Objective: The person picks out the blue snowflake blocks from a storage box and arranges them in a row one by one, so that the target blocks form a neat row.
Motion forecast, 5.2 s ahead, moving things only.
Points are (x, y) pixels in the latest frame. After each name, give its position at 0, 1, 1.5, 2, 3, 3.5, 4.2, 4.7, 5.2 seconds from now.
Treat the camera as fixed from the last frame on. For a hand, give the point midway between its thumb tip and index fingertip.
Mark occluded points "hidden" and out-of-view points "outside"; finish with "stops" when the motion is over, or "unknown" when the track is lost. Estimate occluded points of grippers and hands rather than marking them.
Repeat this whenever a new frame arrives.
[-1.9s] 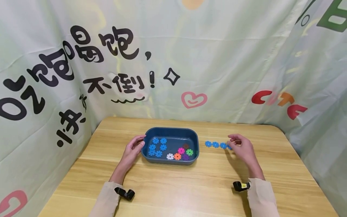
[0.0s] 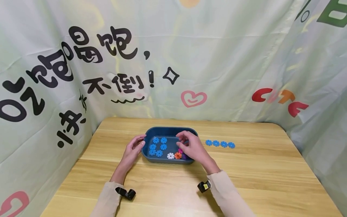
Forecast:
blue snowflake block: (164, 147) (164, 147) (163, 148) (164, 147) (171, 140) (177, 139) (193, 139) (204, 140) (216, 139)
right hand: (179, 141) (166, 147) (164, 147) (167, 147) (173, 140) (179, 140) (195, 140) (207, 141) (219, 140)

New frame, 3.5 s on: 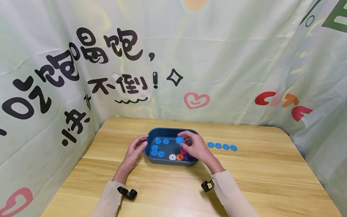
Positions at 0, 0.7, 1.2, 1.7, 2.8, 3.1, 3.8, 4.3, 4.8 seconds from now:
blue snowflake block: (179, 140) (195, 140) (206, 142) (218, 141) (241, 145) (242, 147) stops
right hand: (182, 141) (198, 141) (209, 143) (222, 142) (244, 145) (246, 148) (245, 149) (246, 148) (243, 140)

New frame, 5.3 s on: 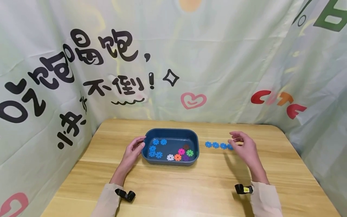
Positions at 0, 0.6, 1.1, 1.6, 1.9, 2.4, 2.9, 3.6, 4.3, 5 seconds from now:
blue snowflake block: (159, 155) (159, 155) (159, 155) (159, 155) (159, 155) (159, 155) (159, 155) (160, 154) (165, 147) (175, 145)
right hand: (233, 137) (218, 139) (202, 142) (183, 145) (175, 148) (166, 151) (161, 154) (162, 154) (167, 146) (176, 146)

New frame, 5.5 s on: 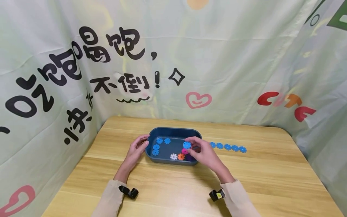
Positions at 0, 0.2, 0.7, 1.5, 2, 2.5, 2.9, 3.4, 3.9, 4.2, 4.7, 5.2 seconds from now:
blue snowflake block: (187, 145) (191, 145) (202, 144) (225, 139) (238, 141) (247, 142) (252, 145) (252, 149) stops
right hand: (189, 147) (193, 146) (205, 145) (227, 139) (241, 140) (251, 141) (255, 144) (256, 150) (254, 151) (254, 150) (253, 147) (245, 141)

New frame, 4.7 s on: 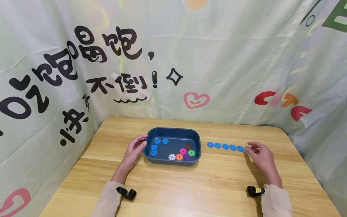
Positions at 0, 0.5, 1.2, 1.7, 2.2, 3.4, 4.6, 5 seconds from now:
right hand: (251, 147) (243, 141) (223, 139) (209, 143) (193, 144) (168, 142) (168, 146) (169, 143)

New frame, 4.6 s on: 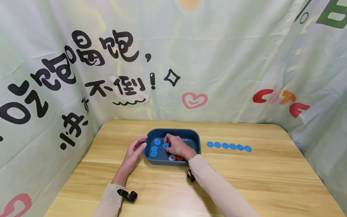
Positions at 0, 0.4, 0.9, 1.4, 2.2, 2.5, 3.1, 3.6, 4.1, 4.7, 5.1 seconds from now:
blue snowflake block: (166, 145) (167, 144) (168, 144) (173, 144) (184, 145) (190, 146) (206, 142) (221, 139) (234, 139) (249, 140) (257, 144)
right hand: (167, 146) (169, 144) (169, 143) (175, 145) (186, 147) (193, 147) (209, 144) (223, 140) (238, 139) (252, 141) (260, 144)

